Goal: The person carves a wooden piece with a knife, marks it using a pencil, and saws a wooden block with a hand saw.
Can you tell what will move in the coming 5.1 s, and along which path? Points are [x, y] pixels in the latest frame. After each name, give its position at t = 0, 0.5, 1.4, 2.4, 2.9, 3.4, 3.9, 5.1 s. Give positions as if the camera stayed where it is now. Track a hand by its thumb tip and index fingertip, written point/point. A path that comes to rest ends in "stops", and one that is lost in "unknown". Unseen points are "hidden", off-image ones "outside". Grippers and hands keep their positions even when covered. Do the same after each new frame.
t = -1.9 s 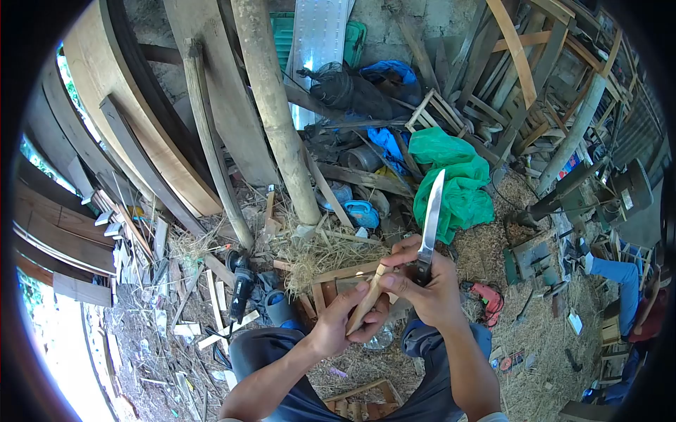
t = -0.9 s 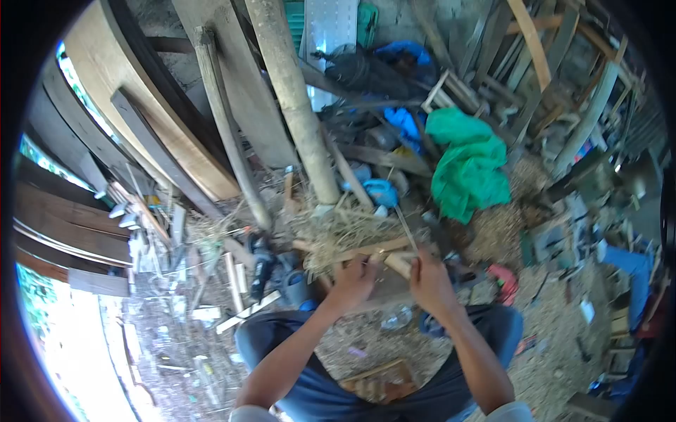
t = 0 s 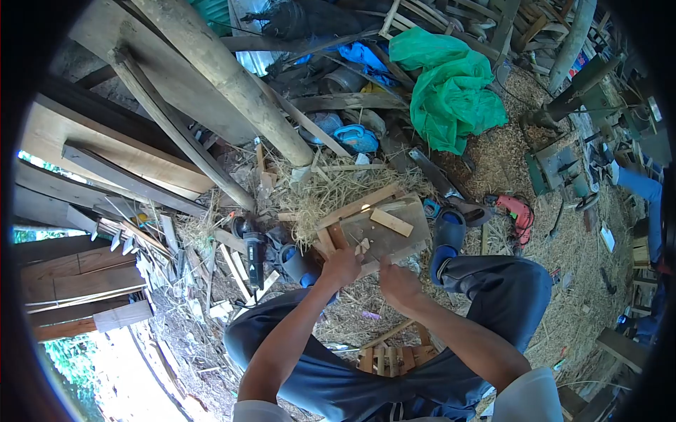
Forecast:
knife with black handle: [369, 254] [367, 246] [361, 243] [362, 252] [359, 243] [365, 244] stops
right hand: [389, 276]/[390, 267] [380, 265]/[381, 260] [367, 250]/[373, 249] [377, 262]/[380, 258] [373, 257]/[375, 250] stops

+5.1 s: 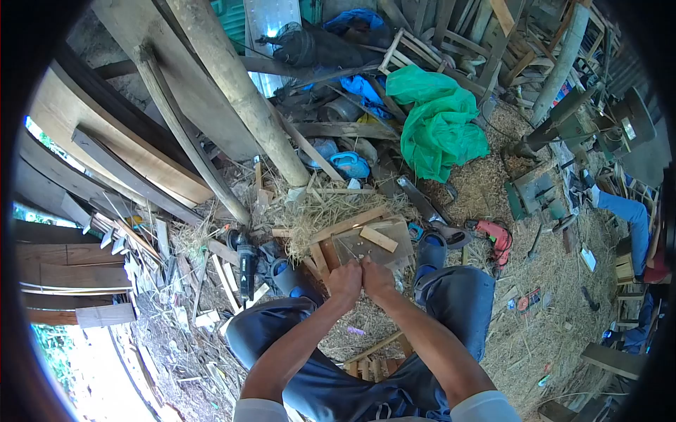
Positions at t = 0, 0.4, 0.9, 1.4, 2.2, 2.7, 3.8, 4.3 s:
knife with black handle: [356, 257] [358, 259] [355, 259] [377, 183] [378, 173] [388, 170] [356, 267] [351, 259]
small carved wooden piece: [358, 262] [360, 262] [355, 263] [321, 229] [337, 238] [343, 239] [349, 263] [349, 259]
left hand: [353, 271]/[350, 270] [355, 270]/[352, 268] [354, 271]/[350, 269] [330, 240]/[315, 225] [348, 255]/[328, 228] [331, 244]/[351, 260] [348, 268]/[345, 269] [352, 263]/[345, 268]
right hand: [366, 268]/[367, 267] [367, 271]/[370, 269] [364, 268]/[368, 266] [368, 213]/[367, 212] [357, 227]/[357, 216] [354, 224]/[360, 201] [372, 282]/[374, 272] [369, 275]/[371, 270]

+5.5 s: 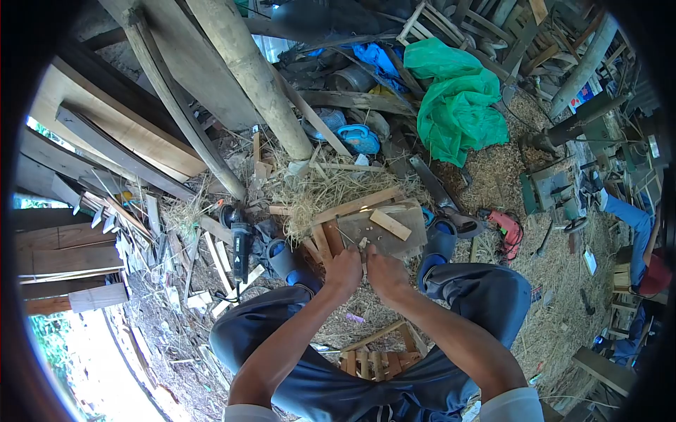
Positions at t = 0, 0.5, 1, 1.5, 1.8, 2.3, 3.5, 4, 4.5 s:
knife with black handle: [359, 247] [361, 248] [362, 246] [359, 240] [362, 243] [360, 239] [430, 141] [408, 155] [360, 212]
small carved wooden piece: [360, 248] [363, 249] [364, 247] [364, 244] [365, 246] [363, 245] [372, 214] [364, 242] [348, 203]
left hand: [354, 260]/[350, 256] [356, 263]/[354, 257] [361, 262]/[357, 257] [360, 257]/[356, 255] [360, 259]/[356, 256] [361, 258]/[357, 257] [367, 237]/[383, 227] [347, 229]/[386, 237] [339, 214]/[354, 231]
right hand: [373, 264]/[376, 260] [376, 261]/[377, 258] [374, 260]/[376, 258] [370, 251]/[372, 248] [375, 257]/[379, 255] [371, 257]/[376, 248] [406, 207]/[401, 188] [397, 204]/[391, 174] [382, 238]/[373, 166]

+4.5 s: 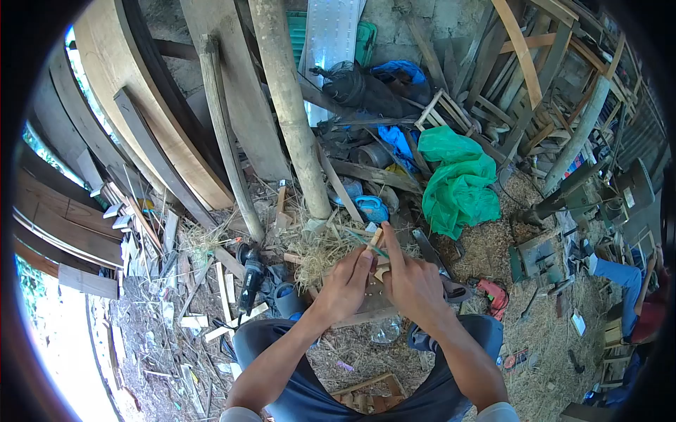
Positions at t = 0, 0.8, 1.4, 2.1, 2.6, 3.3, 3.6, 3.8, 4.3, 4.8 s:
knife with black handle: [379, 252] [371, 244] [381, 245] [399, 224] [382, 243] [375, 230] [382, 241] [383, 236] [382, 229] [383, 235]
small carved wooden piece: [372, 246] [374, 252] [382, 253] [375, 247] [373, 246] [369, 248] [371, 242] [377, 246] [378, 247] [369, 232]
left hand: [366, 251]/[372, 267] [373, 264]/[366, 257] [381, 267]/[378, 258] [375, 260]/[368, 246] [381, 253]/[369, 239] [378, 254]/[372, 238] [381, 250]/[368, 231] [386, 253]/[374, 236] [387, 251]/[378, 237] [365, 240]/[370, 225]
right hand: [390, 274]/[392, 223] [384, 263]/[386, 225] [389, 264]/[396, 233] [398, 255]/[395, 224] [394, 264]/[393, 222] [383, 256]/[388, 227] [385, 262]/[389, 221] [387, 258]/[394, 225] [384, 247]/[392, 229] [385, 258]/[386, 213]

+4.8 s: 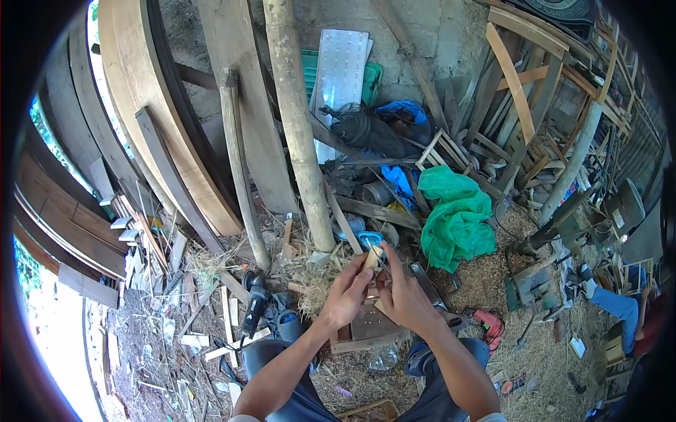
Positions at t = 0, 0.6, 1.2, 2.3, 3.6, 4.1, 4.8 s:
knife with black handle: [382, 266] [371, 269] [376, 265] [369, 261] [381, 277] [380, 273] [377, 259]
left hand: [367, 269]/[372, 257] [366, 272]/[360, 262] [376, 277]/[369, 266] [373, 279]/[370, 277] [376, 281]/[366, 264] [377, 281]/[370, 265] [378, 281]/[373, 266]
right hand: [384, 285]/[386, 247] [378, 282]/[380, 246] [376, 280]/[383, 254] [379, 280]/[381, 254] [392, 297]/[394, 247] [384, 288]/[390, 251] [373, 283]/[385, 254]

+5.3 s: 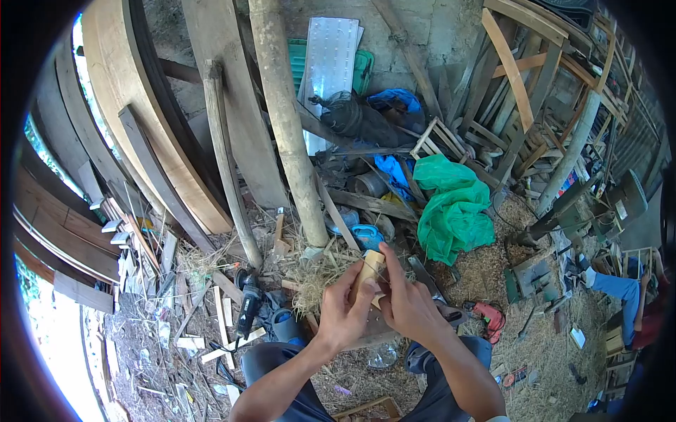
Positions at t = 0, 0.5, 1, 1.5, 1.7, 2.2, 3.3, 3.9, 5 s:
knife with black handle: [381, 282] [373, 273] [374, 263] [372, 261] [370, 259] [421, 248] [402, 280] [373, 289] [372, 283]
left hand: [369, 282]/[369, 266] [371, 281]/[366, 267] [377, 284]/[372, 268] [378, 286]/[373, 271] [380, 289]/[372, 272] [366, 283]/[357, 262] [346, 275]/[376, 271] [373, 293]/[370, 299] [377, 285]/[375, 262]
right hand: [386, 298]/[389, 245] [380, 288]/[385, 248] [374, 285]/[383, 256] [371, 280]/[382, 257] [369, 287]/[382, 262] [406, 267]/[392, 258] [398, 286]/[397, 251] [385, 299]/[389, 255] [387, 294]/[389, 251]

